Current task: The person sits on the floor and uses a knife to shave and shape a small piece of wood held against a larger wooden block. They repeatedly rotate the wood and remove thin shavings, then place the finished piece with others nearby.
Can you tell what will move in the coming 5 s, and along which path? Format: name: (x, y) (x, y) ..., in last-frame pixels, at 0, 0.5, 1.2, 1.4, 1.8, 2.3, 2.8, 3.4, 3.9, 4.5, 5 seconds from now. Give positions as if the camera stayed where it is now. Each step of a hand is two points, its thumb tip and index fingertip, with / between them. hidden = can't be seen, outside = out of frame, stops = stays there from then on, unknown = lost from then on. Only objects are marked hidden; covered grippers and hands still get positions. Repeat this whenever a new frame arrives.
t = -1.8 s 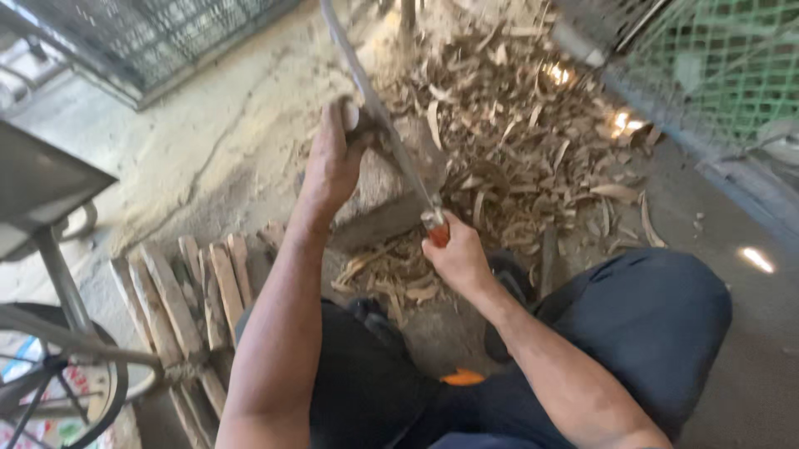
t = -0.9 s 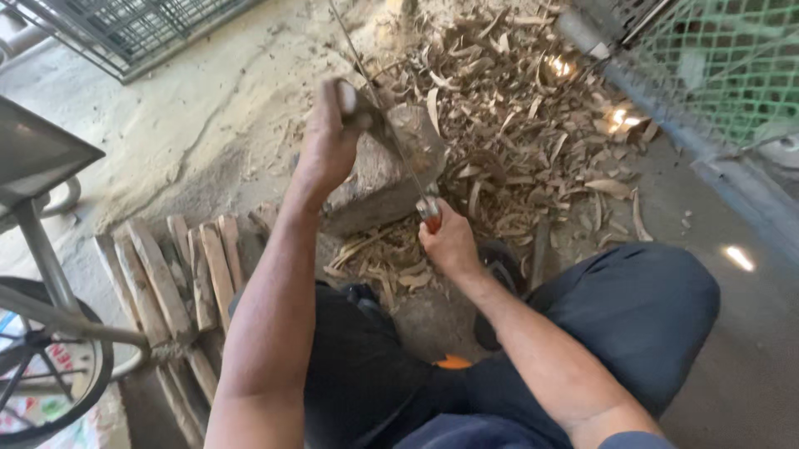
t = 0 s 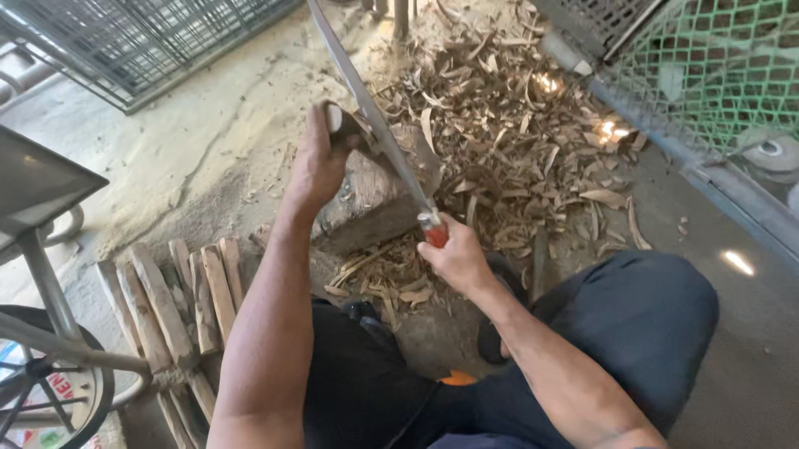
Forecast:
long knife with orange handle: (383, 135) (392, 158) (393, 155) (390, 141) (425, 173) (419, 172) (408, 160) (403, 153) (399, 157) (413, 187) (409, 104)
short round wooden stick: (356, 136) (357, 142) (360, 142) (362, 141) (364, 144) (363, 143) (369, 141) (374, 143) (375, 144) (381, 173) (382, 148)
left hand: (354, 139)/(336, 107) (361, 136)/(344, 112) (360, 139)/(340, 115) (360, 139)/(342, 114) (357, 140)/(337, 113) (359, 140)/(344, 114) (364, 140)/(351, 116) (367, 140)/(357, 116) (372, 145)/(358, 117) (367, 153)/(388, 160) (382, 153)/(377, 117)
right hand: (423, 241)/(426, 229) (406, 252)/(412, 244) (408, 250)/(416, 240) (421, 241)/(428, 231) (422, 244)/(431, 238) (429, 245)/(433, 231) (429, 240)/(433, 226) (430, 236)/(433, 225) (429, 237)/(438, 229) (433, 253)/(439, 239) (436, 227)/(450, 211)

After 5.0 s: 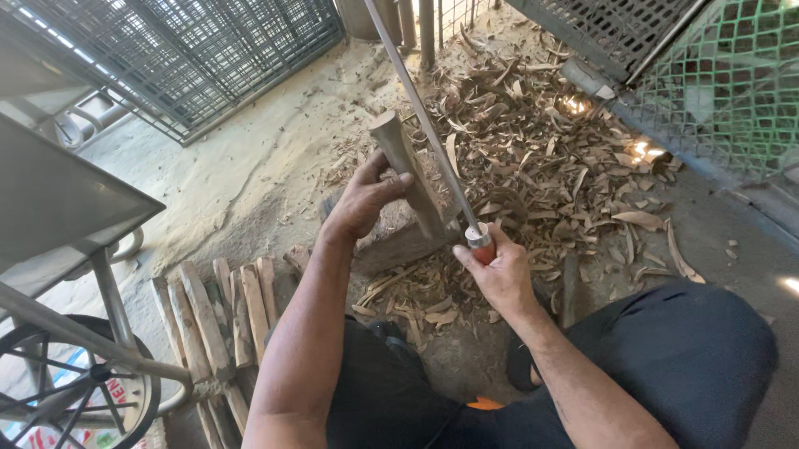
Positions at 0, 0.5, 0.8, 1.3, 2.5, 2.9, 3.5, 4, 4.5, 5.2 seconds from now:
long knife with orange handle: (431, 135) (401, 162) (400, 156) (399, 157) (429, 193) (424, 169) (436, 168) (413, 161) (421, 158) (414, 174)
short round wooden stick: (407, 175) (381, 166) (384, 166) (388, 168) (396, 171) (395, 173) (394, 181) (392, 178) (400, 179) (396, 174)
left hand: (406, 180)/(402, 146) (391, 174)/(369, 141) (383, 170)/(362, 139) (389, 170)/(370, 143) (375, 162)/(382, 162) (386, 175)/(366, 143) (379, 181)/(365, 141) (386, 177)/(369, 142) (391, 174)/(379, 147) (389, 173)/(365, 140)
right hand: (458, 250)/(472, 235) (436, 268)/(447, 253) (440, 263)/(451, 252) (447, 265)/(454, 252) (453, 261)/(465, 250) (455, 254)/(465, 245) (451, 261)/(461, 251) (440, 264)/(453, 252) (447, 260)/(458, 249) (443, 257)/(450, 242)

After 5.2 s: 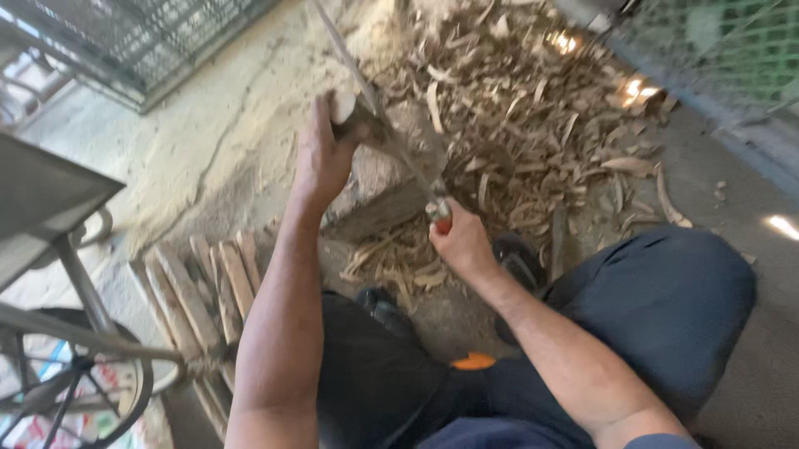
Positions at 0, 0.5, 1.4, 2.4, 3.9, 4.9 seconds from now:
long knife with orange handle: (388, 127) (386, 122) (448, 133) (401, 127) (390, 111) (392, 111)
left hand: (360, 129)/(330, 92) (357, 125)/(337, 92) (357, 126)/(337, 97) (317, 133)/(338, 113) (375, 137)/(351, 94) (370, 128)/(350, 95)
right hand: (426, 217)/(432, 200) (427, 218)/(431, 199) (444, 209)/(454, 213) (429, 232)/(435, 223) (422, 225)/(434, 214) (434, 232)/(439, 216)

